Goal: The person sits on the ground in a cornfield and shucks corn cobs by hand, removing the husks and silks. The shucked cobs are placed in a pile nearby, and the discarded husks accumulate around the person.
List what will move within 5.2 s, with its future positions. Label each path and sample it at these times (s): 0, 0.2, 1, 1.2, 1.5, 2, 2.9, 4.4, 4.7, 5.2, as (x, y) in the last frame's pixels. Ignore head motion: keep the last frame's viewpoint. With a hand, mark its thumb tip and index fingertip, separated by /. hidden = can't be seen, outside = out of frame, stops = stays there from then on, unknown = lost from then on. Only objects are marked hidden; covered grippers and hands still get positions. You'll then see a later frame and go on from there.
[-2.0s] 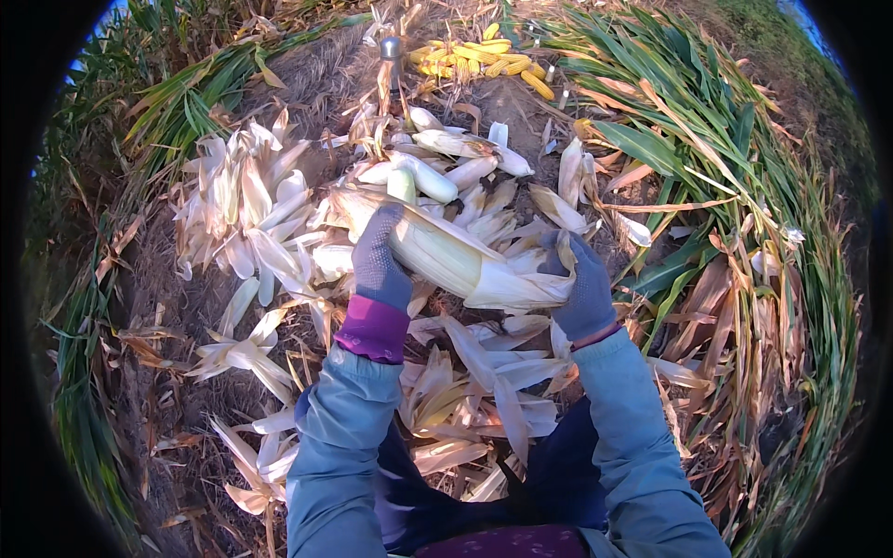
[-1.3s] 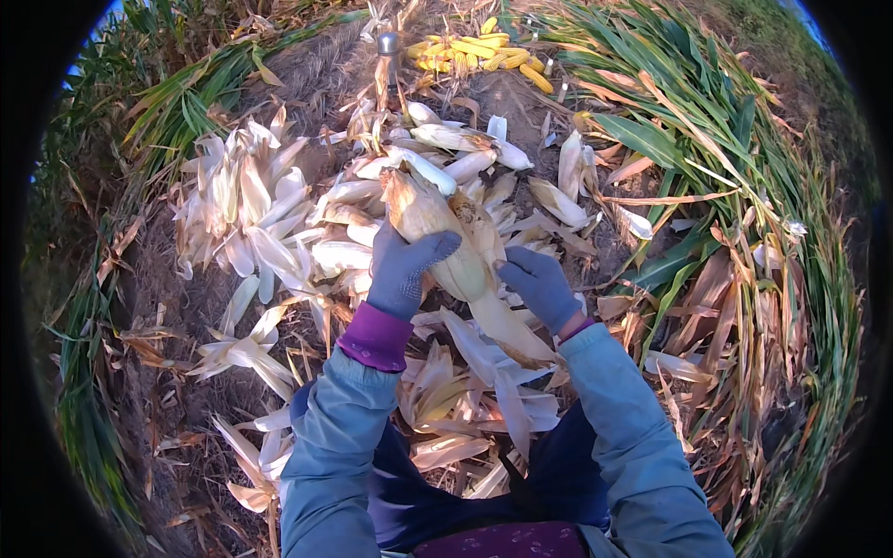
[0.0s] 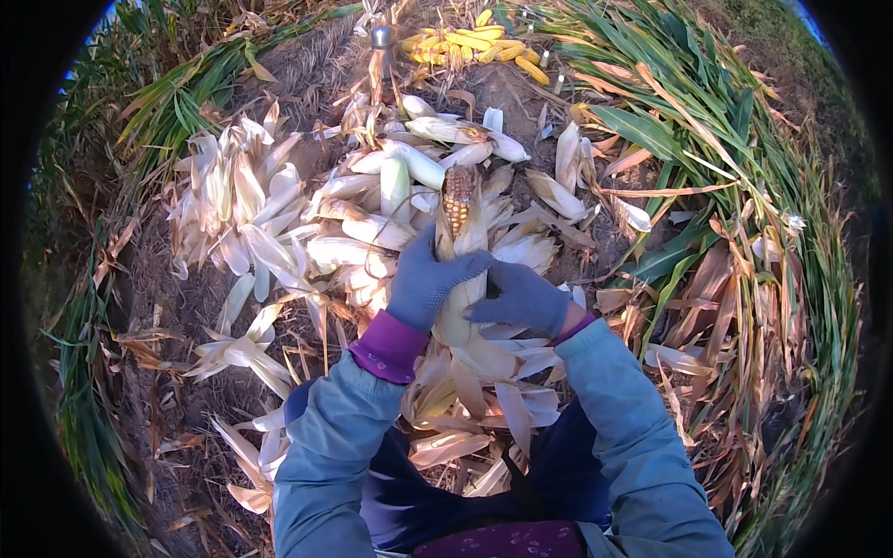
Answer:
ear of corn: (458, 251) (455, 244) (490, 251) (479, 246) (463, 246) (416, 226) (450, 237) (492, 264) (482, 250) (472, 265)
left hand: (486, 259)/(469, 228) (486, 266)/(456, 231) (495, 278)/(473, 223) (514, 265)/(479, 226) (450, 221)/(471, 221) (390, 194)/(401, 188) (485, 248)/(448, 212) (509, 298)/(490, 237) (501, 255)/(489, 229) (480, 236)/(473, 235)
right hand: (475, 308)/(466, 268) (505, 255)/(500, 235) (521, 237)/(512, 240) (539, 230)/(524, 225) (561, 230)/(543, 213) (597, 216)/(576, 215) (516, 254)/(515, 232) (527, 253)/(526, 241) (532, 245)/(523, 240) (502, 253)/(510, 232)

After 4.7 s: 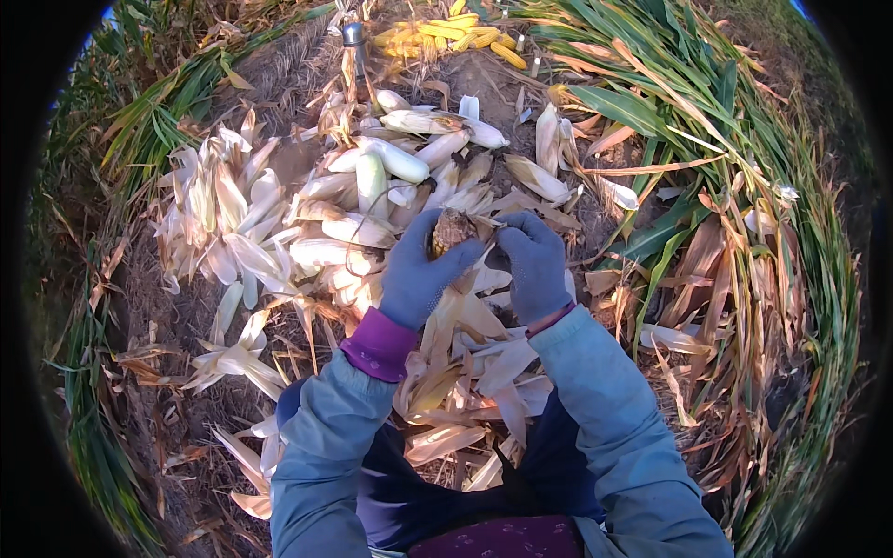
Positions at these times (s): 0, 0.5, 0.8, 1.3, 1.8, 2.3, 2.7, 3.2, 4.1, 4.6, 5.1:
ear of corn: (452, 240) (443, 257) (442, 264) (456, 259) (436, 230) (392, 219) (384, 229) (450, 244) (399, 225) (403, 250) (392, 229)
left hand: (471, 245)/(458, 218) (447, 226)/(444, 225) (447, 230)/(433, 225) (468, 248)/(447, 231) (430, 220)/(424, 206) (345, 202)/(351, 196) (408, 221)/(368, 198) (483, 264)/(437, 224) (361, 206)/(357, 196) (413, 209)/(385, 192) (362, 198)/(358, 201)
right hand: (505, 231)/(495, 227) (472, 242)/(480, 219) (471, 253)/(483, 237) (481, 238)/(480, 236) (492, 243)/(491, 224) (612, 199)/(596, 184) (572, 201)/(576, 190) (479, 239)/(479, 219) (614, 202)/(611, 198) (457, 267)/(462, 244) (543, 219)/(550, 221)

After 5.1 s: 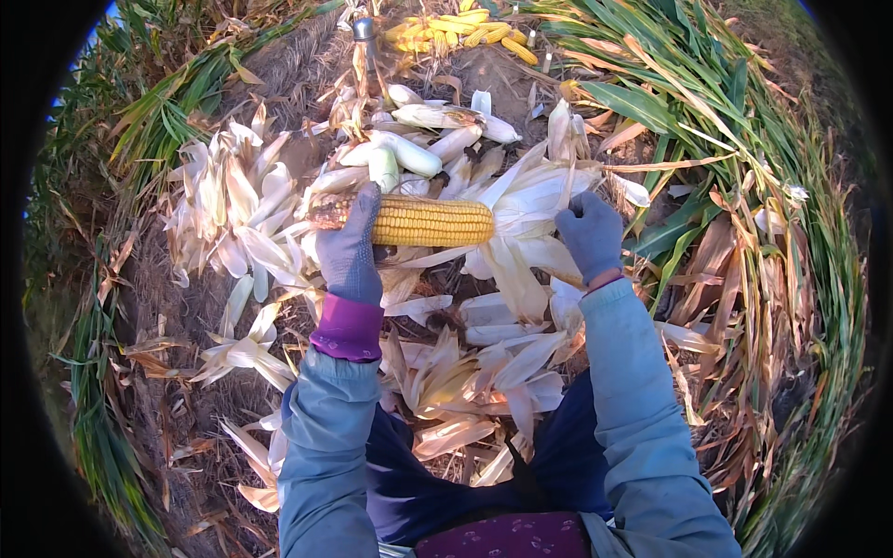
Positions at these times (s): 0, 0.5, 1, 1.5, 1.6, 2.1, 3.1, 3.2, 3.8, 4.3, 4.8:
ear of corn: (407, 222) (428, 215) (442, 227) (420, 208) (437, 213) (414, 210) (502, 274) (496, 275) (459, 244) (480, 258) (494, 263)
left hand: (378, 190)/(373, 193) (418, 222)/(384, 196) (426, 235)/(393, 201) (368, 199)/(380, 195) (383, 202)/(397, 199) (362, 205)/(374, 203) (505, 281)/(506, 257) (507, 283)/(506, 255) (483, 270)/(437, 239) (498, 286)/(468, 240) (506, 297)/(483, 247)
right hand: (558, 214)/(564, 215) (538, 189)/(537, 205) (573, 186)/(573, 197) (495, 233)/(492, 246) (484, 238)/(482, 250) (504, 253)/(511, 253) (541, 226)/(508, 208) (531, 225)/(499, 211) (534, 201)/(534, 183) (531, 208)/(527, 182) (562, 189)/(550, 164)

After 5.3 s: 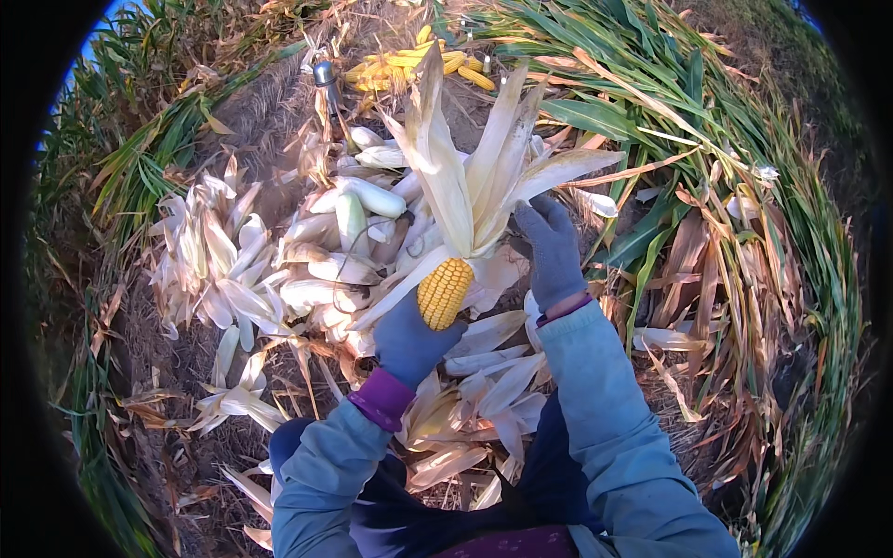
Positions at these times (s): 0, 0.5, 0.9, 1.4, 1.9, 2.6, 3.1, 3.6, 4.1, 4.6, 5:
ear of corn: (442, 297) (451, 304) (451, 307) (456, 312) (464, 305) (485, 301) (479, 294) (266, 270) (299, 252) (380, 274) (420, 301)
bunch of pale corn husks: hidden hidden hidden hidden hidden hidden hidden (619, 231) (405, 217) (257, 397) (257, 397)
left hand: (465, 325)/(432, 286) (464, 334)/(435, 293) (467, 337)/(441, 292) (464, 341)/(443, 297) (464, 335)/(445, 293) (503, 338)/(472, 301) (494, 328)/(484, 302) (275, 268)/(290, 267) (296, 276)/(334, 258) (407, 299)/(393, 264) (434, 317)/(435, 307)
right hand: (527, 207)/(527, 198) (520, 211)/(524, 191) (509, 215)/(507, 199) (494, 240)/(488, 222) (498, 241)/(510, 214) (545, 213)/(562, 199) (516, 216)/(542, 194) (655, 216)/(639, 209) (391, 272)/(382, 264) (429, 251)/(408, 232) (476, 212)/(468, 212)

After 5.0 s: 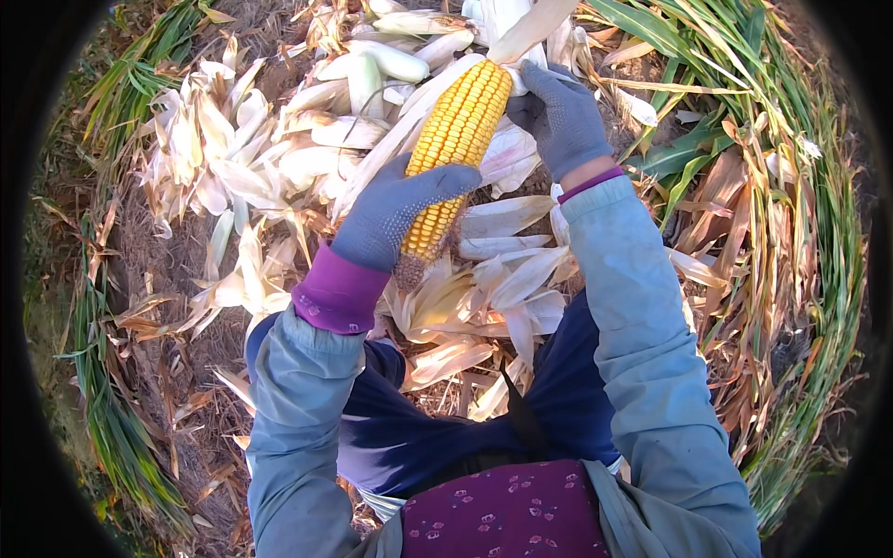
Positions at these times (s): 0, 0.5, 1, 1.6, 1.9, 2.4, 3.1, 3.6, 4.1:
ear of corn: (449, 156) (462, 157) (442, 151) (487, 188) (494, 186) (504, 210) (411, 145) (348, 109) (457, 157)
left hand: (472, 169)/(469, 164) (461, 156)/(463, 161) (428, 152)/(455, 158) (474, 184)/(498, 204) (513, 236)/(475, 190) (498, 255)/(518, 224) (419, 188)/(376, 143) (385, 136)/(351, 119) (456, 207)/(423, 139)
right hand: (528, 65)/(517, 66) (565, 50)/(554, 54) (506, 82)/(501, 71) (554, 66)/(541, 59) (536, 67)/(520, 79) (625, 61)/(619, 86) (638, 88)/(623, 99) (510, 254)/(501, 212) (528, 133)/(524, 99)

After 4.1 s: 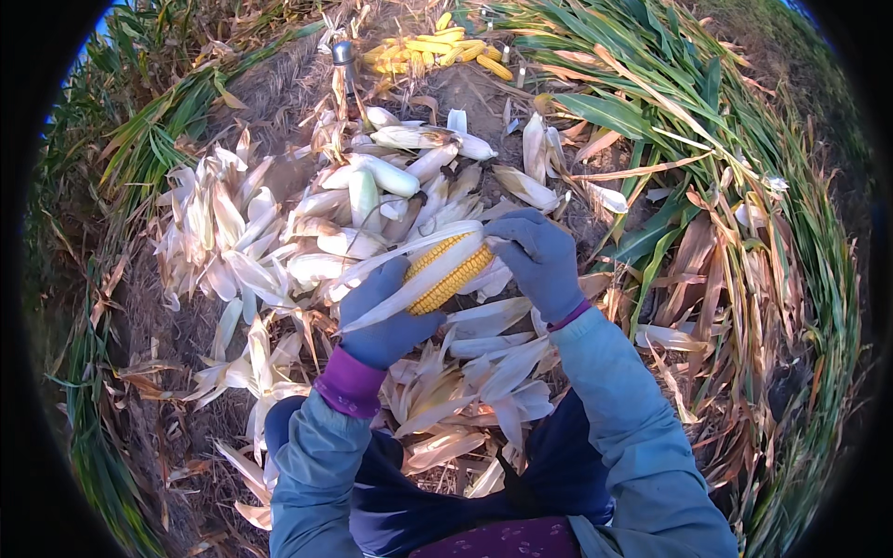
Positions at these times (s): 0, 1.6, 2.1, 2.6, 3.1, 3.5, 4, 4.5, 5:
ear of corn: (441, 276) (462, 303) (475, 311) (366, 253) (466, 282) (459, 291) (478, 279) (397, 274) (468, 290)
left hand: (442, 317)/(414, 261) (466, 338)/(442, 287) (494, 342)/(479, 308) (382, 252)/(381, 241) (455, 311)/(438, 261) (450, 317)/(437, 275) (468, 310)/(450, 268) (400, 256)/(416, 255) (446, 275)/(467, 271)
right hand: (497, 253)/(492, 226) (492, 262)/(490, 252) (547, 193)/(533, 205) (476, 330)/(476, 299) (495, 227)/(488, 204) (479, 254)/(479, 214) (561, 185)/(534, 196) (504, 296)/(505, 284) (505, 218)/(488, 222)

